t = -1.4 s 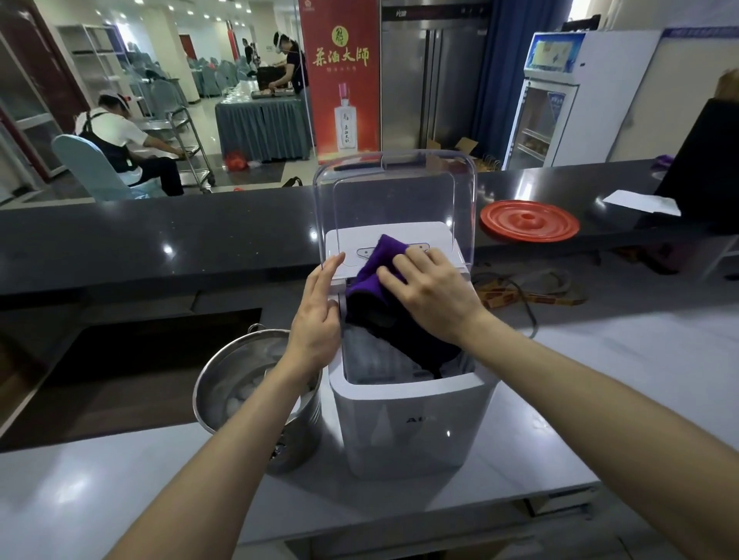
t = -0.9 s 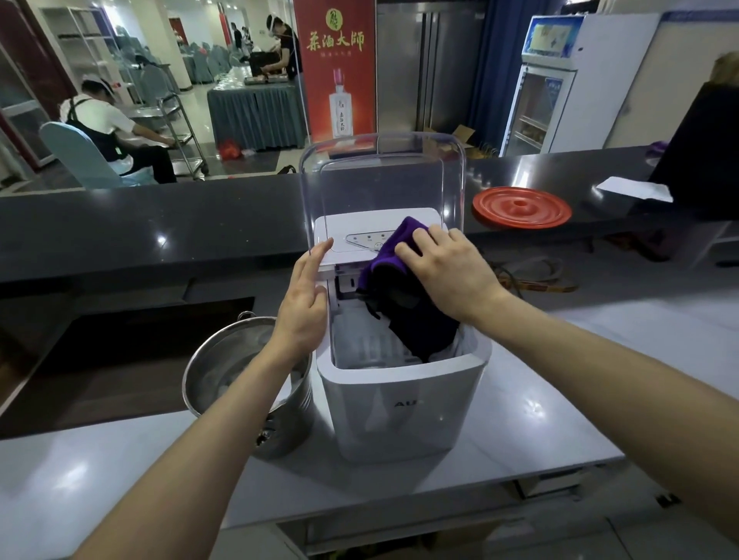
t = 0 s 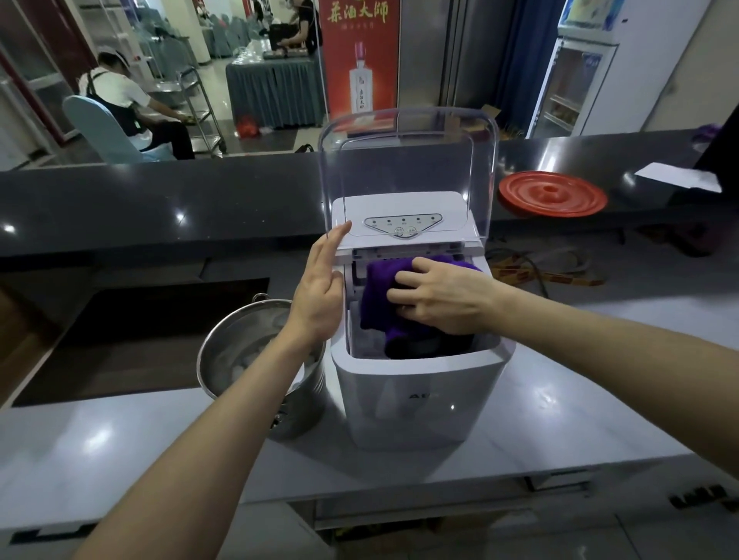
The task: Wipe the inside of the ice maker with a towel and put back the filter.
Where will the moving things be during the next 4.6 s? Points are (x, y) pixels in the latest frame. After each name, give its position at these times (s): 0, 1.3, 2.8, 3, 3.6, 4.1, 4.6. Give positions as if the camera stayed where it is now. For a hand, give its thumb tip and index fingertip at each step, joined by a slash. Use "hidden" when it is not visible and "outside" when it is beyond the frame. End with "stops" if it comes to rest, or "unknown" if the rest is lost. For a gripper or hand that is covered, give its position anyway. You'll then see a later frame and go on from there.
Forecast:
purple and black towel: (398, 307) (418, 301) (400, 229) (385, 232) (384, 232) (401, 231) (387, 265)
left hand: (333, 277)/(347, 225) (332, 276)/(347, 224) (324, 145)/(352, 150) (323, 154)/(346, 144) (319, 154)/(342, 142) (315, 149)/(346, 150) (312, 151)/(343, 151)
right hand: (409, 307)/(409, 309) (436, 291)/(431, 290) (416, 196)/(409, 144) (361, 200)/(345, 156) (359, 187)/(344, 149) (416, 168)/(413, 132) (354, 256)/(347, 216)

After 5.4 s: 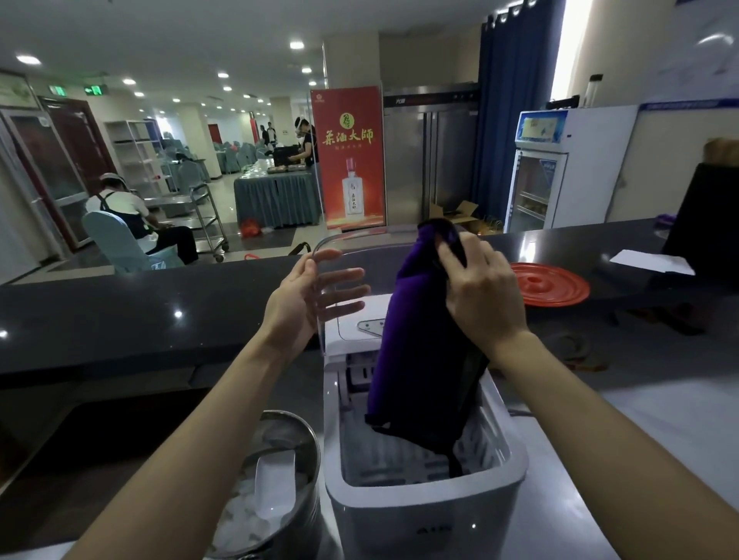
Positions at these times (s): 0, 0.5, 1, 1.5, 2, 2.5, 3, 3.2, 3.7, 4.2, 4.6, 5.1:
purple and black towel: (427, 344) (417, 347) (427, 357) (430, 345) (420, 374) (434, 283) (442, 315) (440, 289) (429, 265) (403, 268) (394, 298) (419, 303)
left hand: (308, 263)/(338, 265) (390, 219)/(415, 223) (388, 230)/(416, 224) (387, 234)/(414, 225) (386, 226)/(416, 223) (370, 233)/(412, 223) (371, 231)/(412, 223) (373, 229)/(412, 223) (322, 240)/(354, 237) (305, 256)/(333, 246) (323, 265)/(333, 248) (312, 245)/(330, 246)
right hand: (456, 267)/(450, 238) (402, 287)/(401, 247) (453, 298)/(468, 283) (459, 273)/(471, 263) (433, 332)/(447, 311) (418, 270)/(473, 218) (463, 278)/(476, 270) (451, 240)/(469, 232) (411, 227)/(419, 210) (371, 279)/(358, 250) (354, 356)/(339, 309) (411, 364)/(388, 340)

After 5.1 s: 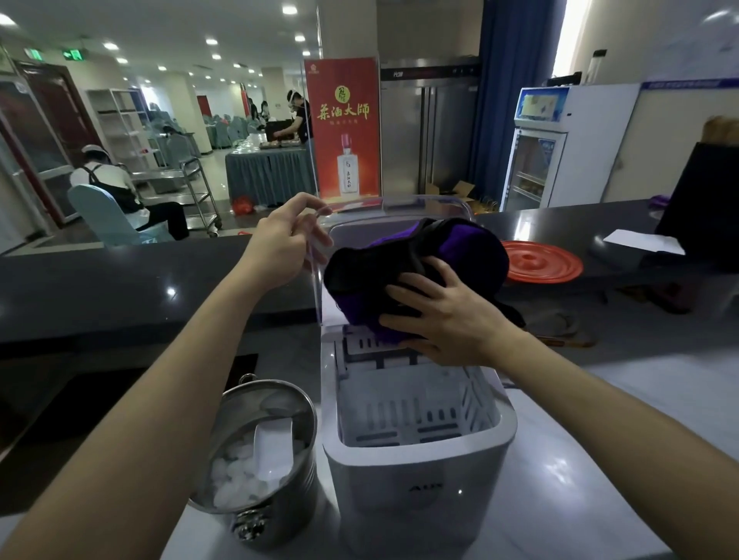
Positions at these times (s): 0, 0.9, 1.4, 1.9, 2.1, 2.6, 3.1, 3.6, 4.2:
purple and black towel: (416, 275) (420, 251) (365, 287) (402, 351) (386, 363) (456, 276) (536, 318) (555, 280) (489, 338)
left hand: (309, 215)/(328, 216) (313, 216)/(327, 212) (318, 214)/(331, 199) (342, 268)/(343, 259) (360, 265)/(360, 255) (478, 284)/(430, 186) (528, 308)/(492, 275) (457, 276)/(445, 277) (390, 351)/(395, 350)
right hand: (407, 334)/(384, 311) (404, 253)/(401, 234) (407, 227)/(389, 207) (485, 248)/(428, 317) (433, 365)/(421, 338) (526, 265)/(510, 273) (571, 235)/(555, 240) (577, 263)/(589, 213) (479, 352)/(487, 303)

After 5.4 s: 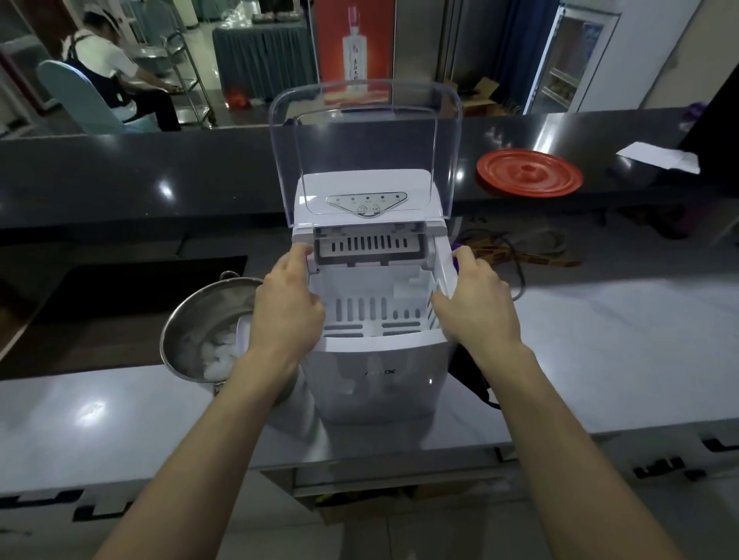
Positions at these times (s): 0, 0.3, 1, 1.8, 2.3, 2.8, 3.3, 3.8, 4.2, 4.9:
purple and black towel: (462, 271) (460, 267) (487, 217) (502, 258) (556, 39) (359, 201) (382, 229) (372, 218) (390, 205) (390, 187)
white slotted filter basket: (372, 305) (373, 297) (376, 226) (362, 217) (370, 212) (315, 202) (388, 271) (383, 271) (370, 242) (363, 221)
left hand: (306, 293)/(310, 250) (305, 274)/(294, 273) (290, 198)/(291, 235) (256, 184)/(275, 180) (272, 179)/(289, 176) (282, 152)/(298, 147) (314, 173)/(330, 154) (301, 168)/(316, 167) (295, 175)/(270, 177) (294, 156)/(310, 151)
right hand: (438, 291)/(453, 260) (444, 272)/(458, 248) (478, 189)/(489, 171) (464, 240)/(495, 206) (510, 98)/(572, 22) (351, 214)/(357, 181) (356, 182)/(390, 169) (347, 171)/(354, 145) (401, 171)/(397, 146) (409, 155)/(416, 139)

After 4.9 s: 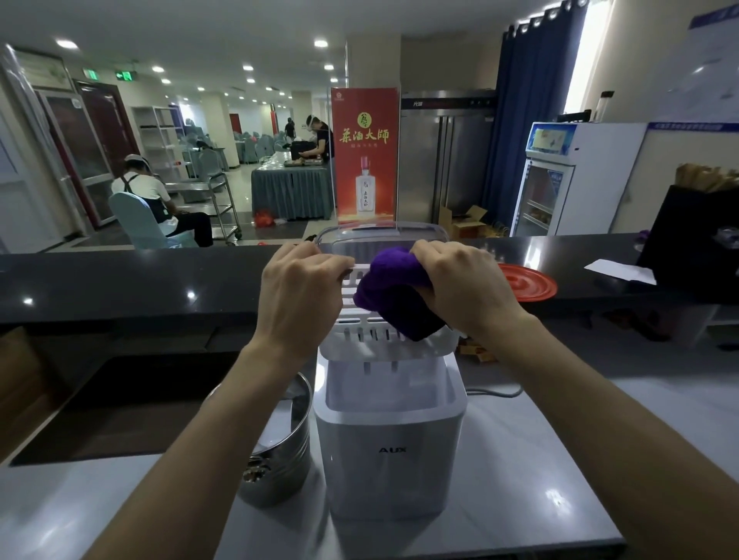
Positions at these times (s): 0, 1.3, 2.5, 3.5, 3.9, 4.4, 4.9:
purple and black towel: (400, 291) (416, 287) (408, 303) (383, 297) (337, 302) (269, 298) (247, 313)
white slotted filter basket: (381, 314) (387, 323) (381, 300) (364, 301) (317, 312) (248, 313) (224, 322)
left hand: (334, 270)/(345, 267) (366, 274)/(354, 270) (348, 278)/(343, 286) (324, 266)/(331, 266) (281, 271)/(284, 275) (213, 266)/(220, 267) (193, 307)/(201, 269)
right hand: (413, 270)/(417, 260) (435, 259)/(427, 243) (414, 283)/(433, 263) (386, 275)/(398, 252) (339, 280)/(352, 256) (271, 278)/(286, 254) (254, 310)/(265, 275)

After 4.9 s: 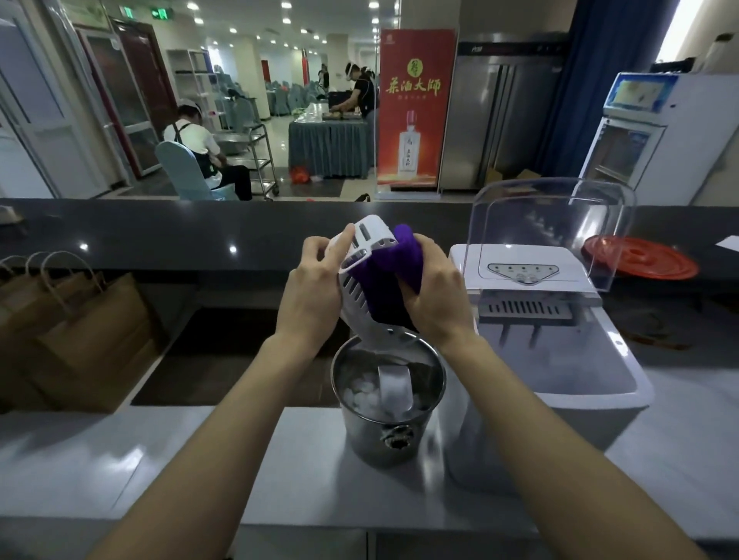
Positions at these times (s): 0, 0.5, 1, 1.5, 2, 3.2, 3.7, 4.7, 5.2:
purple and black towel: (390, 275) (401, 275) (394, 278) (404, 272) (389, 270) (402, 269) (399, 271) (423, 246) (362, 273)
white slotted filter basket: (367, 283) (365, 279) (368, 290) (367, 285) (369, 311) (383, 311) (391, 316) (383, 295) (400, 263)
left hand: (335, 265)/(345, 224) (341, 281)/(357, 233) (338, 283)/(344, 238) (331, 281)/(309, 228) (338, 297)/(350, 256) (361, 264)/(339, 240) (353, 257)/(355, 260) (340, 248)/(341, 255) (321, 251)/(331, 263)
right hand: (398, 272)/(412, 234) (402, 281)/(422, 242) (392, 266)/(409, 250) (428, 274)/(420, 250) (412, 274)/(413, 235) (421, 259)/(426, 241) (416, 263)/(424, 255) (447, 236)/(484, 210) (370, 287)/(364, 250)

